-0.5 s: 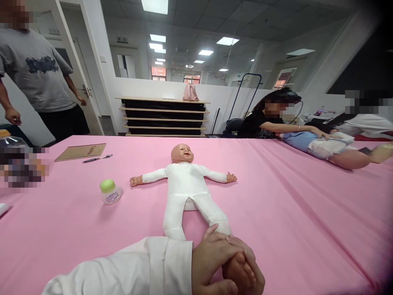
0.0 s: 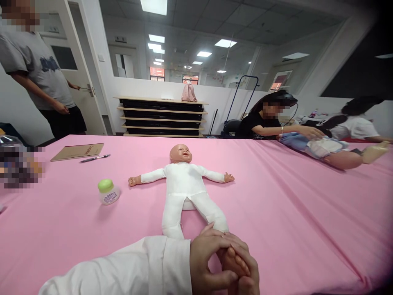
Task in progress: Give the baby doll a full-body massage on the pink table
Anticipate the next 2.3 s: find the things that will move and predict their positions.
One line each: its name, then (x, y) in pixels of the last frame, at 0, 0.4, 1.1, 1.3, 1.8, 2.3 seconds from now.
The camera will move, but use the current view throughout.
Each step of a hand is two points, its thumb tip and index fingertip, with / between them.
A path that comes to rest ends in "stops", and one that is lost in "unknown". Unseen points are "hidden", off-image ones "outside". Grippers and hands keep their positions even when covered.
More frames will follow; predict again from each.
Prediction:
right hand: (250, 279)/(234, 246) (237, 264)/(233, 244) (227, 262)/(225, 240) (233, 248)/(224, 236) (245, 234)/(236, 225) (210, 192)/(207, 190)

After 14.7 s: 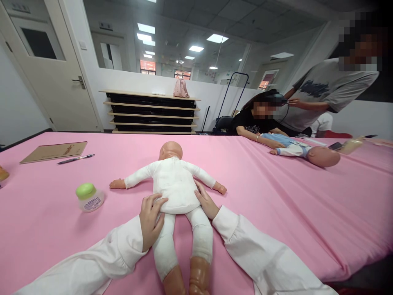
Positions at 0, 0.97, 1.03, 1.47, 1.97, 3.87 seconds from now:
small lotion bottle with green cap: (90, 197) (90, 197) (90, 197) (90, 197) (90, 197) (166, 207)
left hand: (160, 211)/(168, 199) (159, 211)/(167, 200) (160, 209)/(166, 198) (176, 182)/(178, 174) (177, 182)/(181, 175) (164, 206)/(176, 198)
right hand: (194, 190)/(191, 178) (195, 190)/(192, 179) (196, 187)/(194, 177) (166, 146)/(179, 139) (171, 149)/(181, 144) (174, 188)/(158, 190)

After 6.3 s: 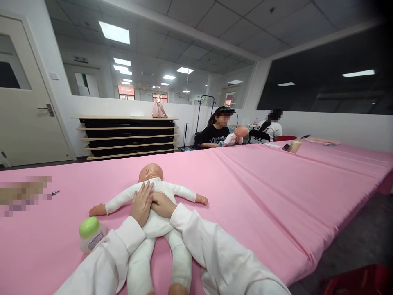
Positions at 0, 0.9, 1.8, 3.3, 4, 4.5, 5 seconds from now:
left hand: (150, 195)/(153, 184) (153, 199)/(156, 192) (151, 197)/(153, 186) (153, 198)/(154, 186) (134, 197)/(126, 191) (157, 216)/(165, 215) (161, 224)/(171, 218)
right hand: (150, 202)/(142, 201) (154, 197)/(152, 182) (150, 200)/(148, 185) (154, 198)/(151, 184) (173, 189)/(177, 184) (156, 202)/(150, 197) (129, 210)/(122, 212)

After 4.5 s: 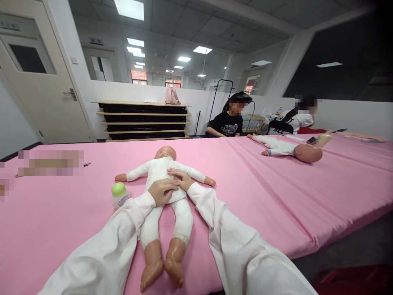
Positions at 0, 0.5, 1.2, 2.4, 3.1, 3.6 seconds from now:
left hand: (173, 189)/(180, 189) (175, 196)/(184, 193) (169, 192)/(177, 193) (173, 189)/(177, 192) (166, 180)/(172, 181) (170, 189)/(179, 188)
right hand: (172, 178)/(166, 174) (149, 183)/(143, 183) (174, 178)/(167, 177) (154, 175)/(151, 178) (161, 165)/(160, 161) (156, 170)/(152, 177)

